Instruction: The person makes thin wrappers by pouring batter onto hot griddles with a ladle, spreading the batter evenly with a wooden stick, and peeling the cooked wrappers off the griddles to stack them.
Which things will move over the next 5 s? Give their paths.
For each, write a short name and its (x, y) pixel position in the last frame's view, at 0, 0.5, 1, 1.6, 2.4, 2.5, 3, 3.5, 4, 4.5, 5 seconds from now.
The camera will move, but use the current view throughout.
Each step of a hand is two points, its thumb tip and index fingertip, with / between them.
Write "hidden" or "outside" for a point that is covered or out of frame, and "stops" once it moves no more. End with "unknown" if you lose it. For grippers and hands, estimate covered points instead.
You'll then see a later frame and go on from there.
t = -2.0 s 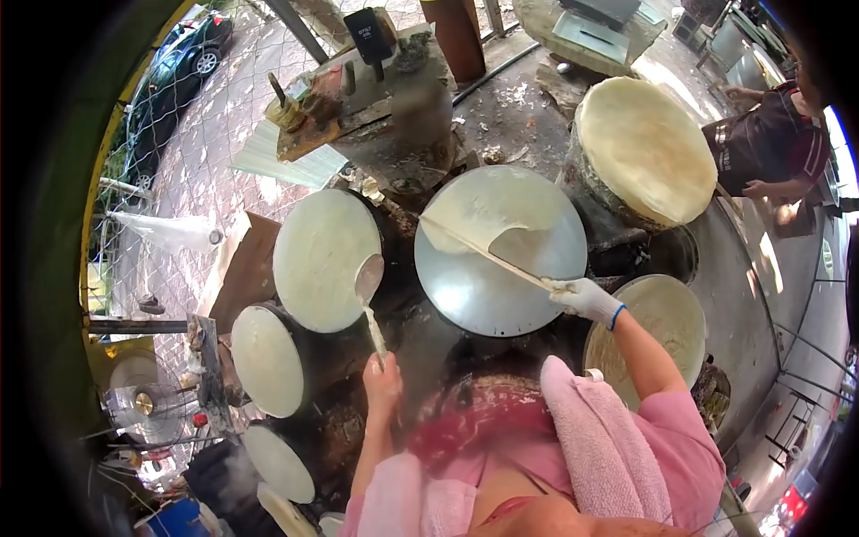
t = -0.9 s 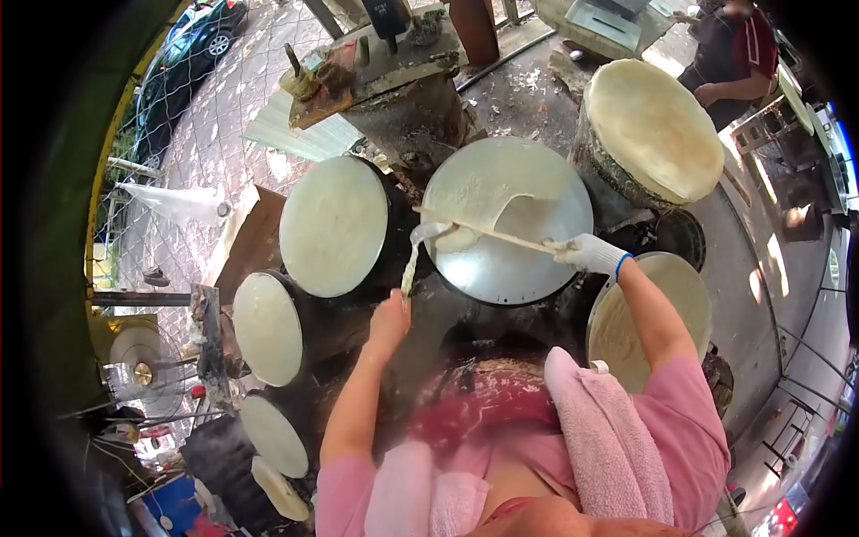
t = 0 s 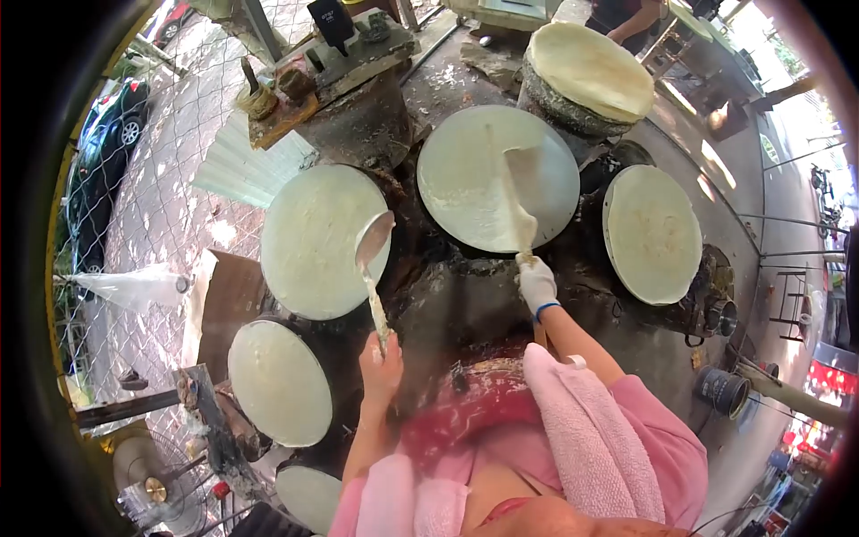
batter-coated metal ladle: (372, 285) (402, 287) (440, 290) (462, 271) (466, 245) (464, 241) (476, 241) (502, 178) (481, 217) (491, 210) (581, 237)
long wooden spreading stick: (519, 235) (541, 222) (544, 223) (543, 136) (588, 199) (584, 203) (579, 213) (579, 229) (506, 240) (637, 242) (708, 280)
left hand: (393, 335)/(392, 338) (429, 331)/(431, 335) (474, 337)/(475, 340) (497, 316)/(497, 321) (491, 297)/(491, 305) (492, 296)/(491, 303) (506, 286)/(507, 296) (509, 191)/(509, 197) (490, 214)/(496, 219) (460, 225)/(486, 231) (557, 262)/(585, 266)
right hand: (519, 256)/(519, 266) (550, 249)/(551, 262) (577, 251)/(579, 257) (575, 174)/(585, 153) (604, 229)/(596, 220) (600, 234)/(591, 228) (606, 247)/(597, 235) (589, 277)/(588, 263) (529, 283)/(522, 274) (629, 306)/(647, 287) (688, 288)/(694, 291)

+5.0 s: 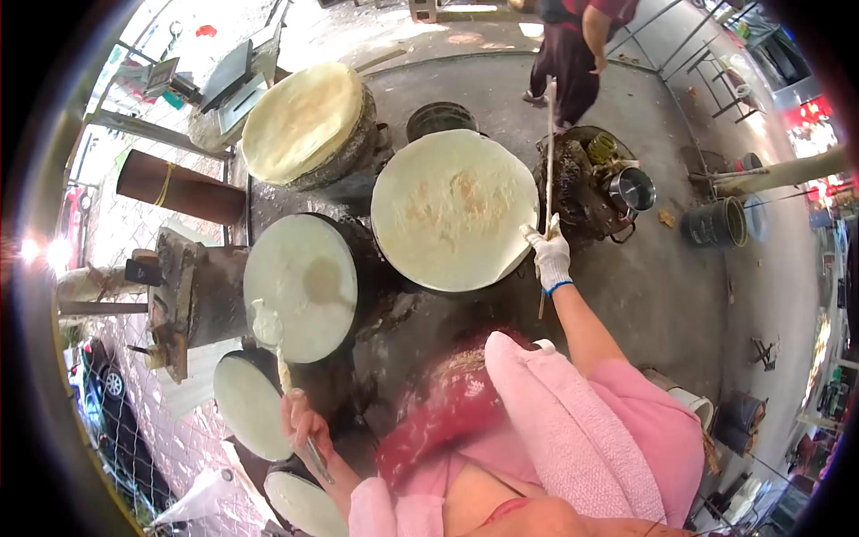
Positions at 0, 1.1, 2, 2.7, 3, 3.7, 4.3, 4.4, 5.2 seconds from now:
batter-coated metal ladle: (283, 371) (251, 424) outside (618, 501) (637, 467) (690, 530) outside outside (486, 184)
long wooden spreading stick: (549, 195) (168, 121) (252, 279) (563, 493) (578, 485) (622, 501) (499, 470) (497, 452) (535, 156)
thin round wrapper: (455, 209) (354, 90) (296, 123) stops
left hand: (279, 404)/(292, 395) (259, 443)/(262, 434) outside (631, 493)/(632, 490) (643, 464)/(648, 454) (699, 519)/(694, 521) outside outside/(594, 535) (494, 193)/(507, 202)
right hand: (522, 231)/(547, 217) (218, 99)/(209, 90) (296, 251)/(282, 245) (568, 482)/(551, 487) (586, 471)/(569, 477) (624, 465)/(607, 477) (550, 432)/(529, 427) (560, 419)/(541, 410) (583, 208)/(583, 183)

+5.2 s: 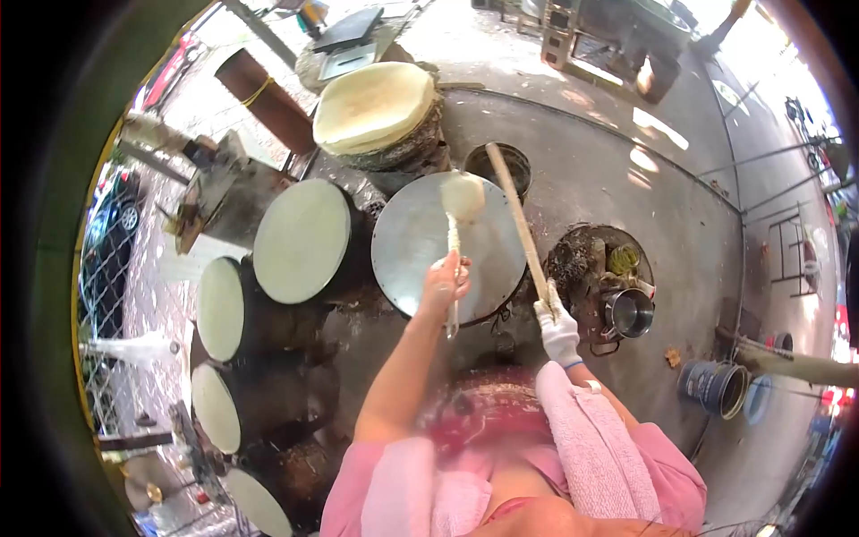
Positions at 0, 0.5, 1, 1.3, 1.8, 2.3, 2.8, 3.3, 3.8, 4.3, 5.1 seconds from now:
batter-coated metal ladle: (454, 239) (414, 226) (352, 248) (339, 267) (340, 282) (343, 298) (341, 319) (359, 276) (411, 330) (288, 334) (339, 360)
long wooden spreading stick: (523, 235) (473, 238) (501, 232) (478, 231) (479, 211) (450, 233) (452, 250) (476, 219) (498, 271) (399, 295) (433, 312)
left hand: (455, 249)/(467, 263) (415, 260)/(407, 251) (356, 284)/(354, 293) (351, 303)/(352, 309) (358, 314)/(361, 321) (364, 328)/(366, 335) (360, 346)/(361, 353) (366, 308)/(359, 311) (404, 368)/(397, 367) (302, 369)/(303, 374) (359, 392)/(363, 396)
right hand: (543, 303)/(557, 281) (475, 294)/(487, 284) (510, 288)/(522, 275) (505, 275)/(510, 261) (517, 253)/(516, 245) (501, 262)/(495, 257) (514, 259)/(506, 254) (522, 237)/(514, 227) (528, 310)/(522, 307) (397, 323)/(407, 329) (475, 352)/(485, 353)

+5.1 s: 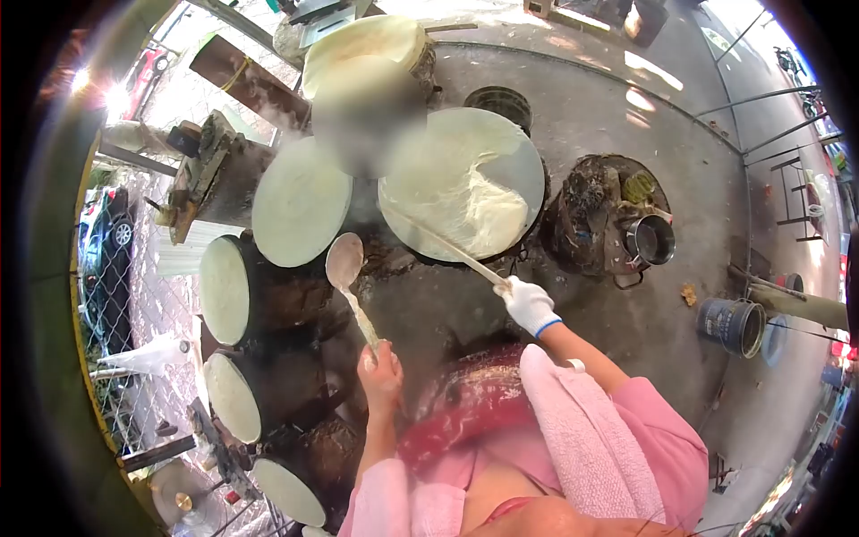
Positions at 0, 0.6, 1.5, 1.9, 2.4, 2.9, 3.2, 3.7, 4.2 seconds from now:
batter-coated metal ladle: (357, 309) (373, 307) (447, 158) (460, 181) (442, 207) (347, 285) (223, 397) (201, 457) (219, 469)
long wooden spreading stick: (454, 247) (516, 180) (547, 203) (507, 217) (517, 234) (517, 223) (390, 267) (227, 369) (210, 365)
left hand: (383, 341)/(388, 346) (408, 352)/(408, 348) (454, 169)/(455, 179) (464, 194)/(462, 204) (433, 220)/(446, 224) (340, 304)/(357, 303) (234, 418)/(235, 419) (209, 464)/(215, 461) (230, 483)/(223, 476)
right hand: (503, 285)/(513, 286) (559, 215)/(565, 194) (569, 246)/(563, 237) (516, 274)/(512, 265) (529, 262)/(525, 251) (545, 276)/(550, 256) (437, 317)/(439, 294) (254, 383)/(254, 368) (219, 382)/(217, 355)

